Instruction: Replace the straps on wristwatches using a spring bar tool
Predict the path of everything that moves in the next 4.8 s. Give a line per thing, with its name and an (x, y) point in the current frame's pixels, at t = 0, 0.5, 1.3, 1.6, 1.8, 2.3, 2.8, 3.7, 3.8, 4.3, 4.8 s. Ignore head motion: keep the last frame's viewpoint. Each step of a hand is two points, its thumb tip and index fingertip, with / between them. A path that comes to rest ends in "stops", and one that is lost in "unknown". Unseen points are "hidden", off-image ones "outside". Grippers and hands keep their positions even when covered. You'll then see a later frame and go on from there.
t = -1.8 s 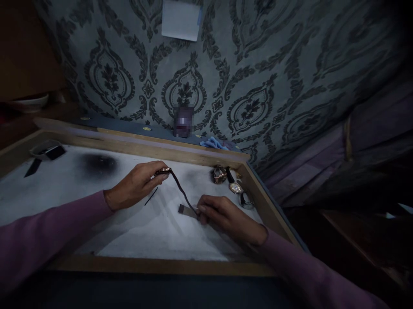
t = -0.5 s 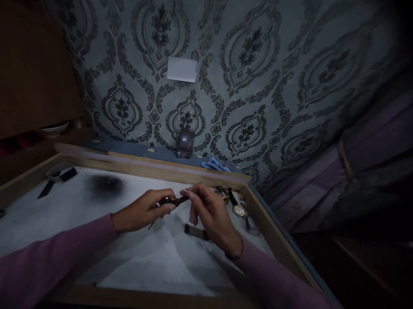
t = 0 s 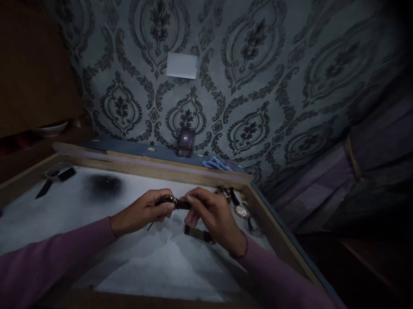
wristwatch with brown leather strap: (175, 203) (174, 204) (174, 207) (174, 208) (174, 209) (173, 209) (173, 214) (171, 215) (171, 215) (172, 211) (172, 211)
left hand: (180, 204)/(171, 213) (180, 206)/(171, 215) (182, 212)/(171, 219) (181, 213)/(171, 220) (182, 214)/(171, 221) (179, 214)/(171, 221) (181, 218)/(169, 224) (181, 219)/(168, 225) (181, 218)/(168, 224) (181, 216)/(172, 222) (182, 218)/(173, 223)
right hand: (186, 196)/(182, 204) (185, 199)/(180, 210) (184, 205)/(185, 218) (183, 207)/(185, 220) (184, 206)/(186, 220) (183, 209)/(183, 223) (181, 214)/(180, 230) (183, 216)/(185, 236) (183, 216)/(185, 236) (183, 211)/(180, 223) (184, 211)/(184, 222)

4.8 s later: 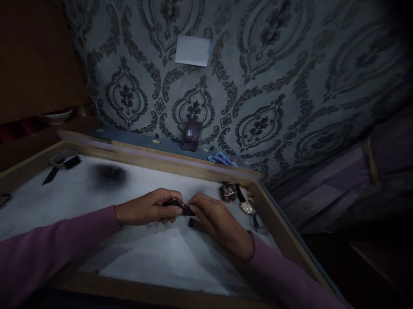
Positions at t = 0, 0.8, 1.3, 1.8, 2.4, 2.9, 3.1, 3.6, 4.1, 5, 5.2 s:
left hand: (189, 211)/(178, 216) (188, 206)/(176, 213) (188, 204)/(177, 210) (188, 204)/(178, 212) (188, 205)/(179, 211) (189, 206)/(179, 214) (190, 207)/(179, 215) (188, 211)/(180, 216) (183, 216)/(179, 221) (187, 208)/(179, 208) (187, 206)/(178, 207)
right hand: (190, 204)/(190, 216) (197, 196)/(195, 207) (197, 196)/(196, 205) (192, 199)/(195, 208) (190, 203)/(182, 211) (190, 205)/(184, 216) (190, 206)/(187, 217) (188, 208)/(188, 219) (184, 213)/(188, 211) (189, 202)/(196, 222) (190, 200)/(196, 221)

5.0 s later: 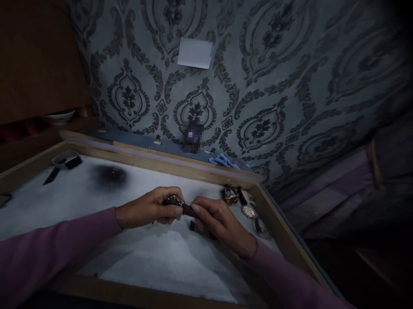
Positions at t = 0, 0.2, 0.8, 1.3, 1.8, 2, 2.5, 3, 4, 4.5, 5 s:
right hand: (191, 205)/(197, 225) (192, 203)/(197, 224) (192, 203)/(192, 223) (189, 203)/(188, 219) (189, 205)/(183, 218) (189, 204)/(183, 217) (187, 209)/(182, 222) (189, 208)/(183, 222) (189, 205)/(187, 222) (188, 205)/(188, 225) (189, 209)/(190, 227)

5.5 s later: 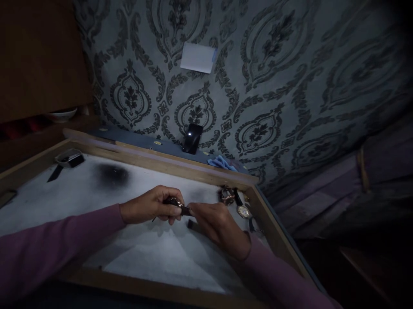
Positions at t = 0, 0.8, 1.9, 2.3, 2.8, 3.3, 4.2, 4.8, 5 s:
left hand: (187, 213)/(181, 212) (188, 219)/(182, 217) (185, 204)/(181, 205) (183, 189)/(179, 202) (180, 213)/(179, 202) (183, 219)/(180, 210) (186, 216)/(181, 211) stops
right hand: (192, 211)/(188, 222) (193, 215)/(184, 224) (192, 202)/(193, 220) (191, 201)/(191, 217) (193, 199)/(194, 215) (190, 204)/(192, 218) (190, 204)/(186, 219) stops

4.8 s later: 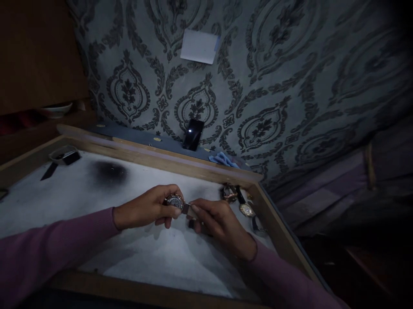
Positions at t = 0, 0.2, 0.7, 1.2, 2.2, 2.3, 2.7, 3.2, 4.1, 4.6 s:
wristwatch with brown leather strap: (177, 203) (177, 203) (177, 204) (178, 204) (177, 203) (177, 203) (177, 207) (177, 210) (176, 216) (174, 217)
left hand: (186, 213)/(180, 208) (186, 214)/(180, 209) (186, 214)/(181, 208) (185, 213)/(180, 209) (183, 214)/(181, 209) (182, 214)/(180, 210) (181, 216)/(179, 214) (182, 220)/(179, 220) (184, 231)/(175, 228) (182, 230)/(172, 228)
right hand: (192, 205)/(188, 221) (191, 205)/(188, 222) (191, 205)/(188, 223) (190, 205)/(189, 224) (190, 208)/(187, 222) (190, 208)/(188, 222) (188, 209)/(191, 232) (186, 215)/(187, 233) (190, 222)/(193, 237) (190, 223)/(191, 237)

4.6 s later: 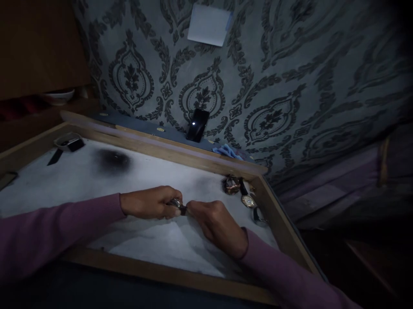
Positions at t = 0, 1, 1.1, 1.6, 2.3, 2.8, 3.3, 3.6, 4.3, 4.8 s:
wristwatch with brown leather strap: (177, 204) (180, 205) (181, 203) (181, 202) (181, 201) (181, 201) (181, 199) (180, 197) stops
thin metal spring bar tool: hidden (191, 210) (190, 207) (190, 204) (189, 203) (189, 203) (189, 203) (191, 199) (194, 197) (193, 197)
left hand: (185, 216)/(175, 215) (190, 218)/(183, 215) (190, 215)/(183, 212) (190, 214)/(182, 212) (191, 213)/(182, 212) (186, 207)/(180, 213) (190, 207)/(184, 210) (190, 207)/(185, 204) (189, 203)/(183, 200) (189, 203)/(184, 201)
right hand: (192, 211)/(193, 224) (195, 211)/(194, 225) (195, 209)/(194, 223) (193, 207)/(193, 222) (191, 205)/(193, 220) (192, 208)/(184, 196) (191, 204)/(191, 216) (191, 200)/(194, 214) (195, 197)/(194, 213) (194, 198)/(196, 215)

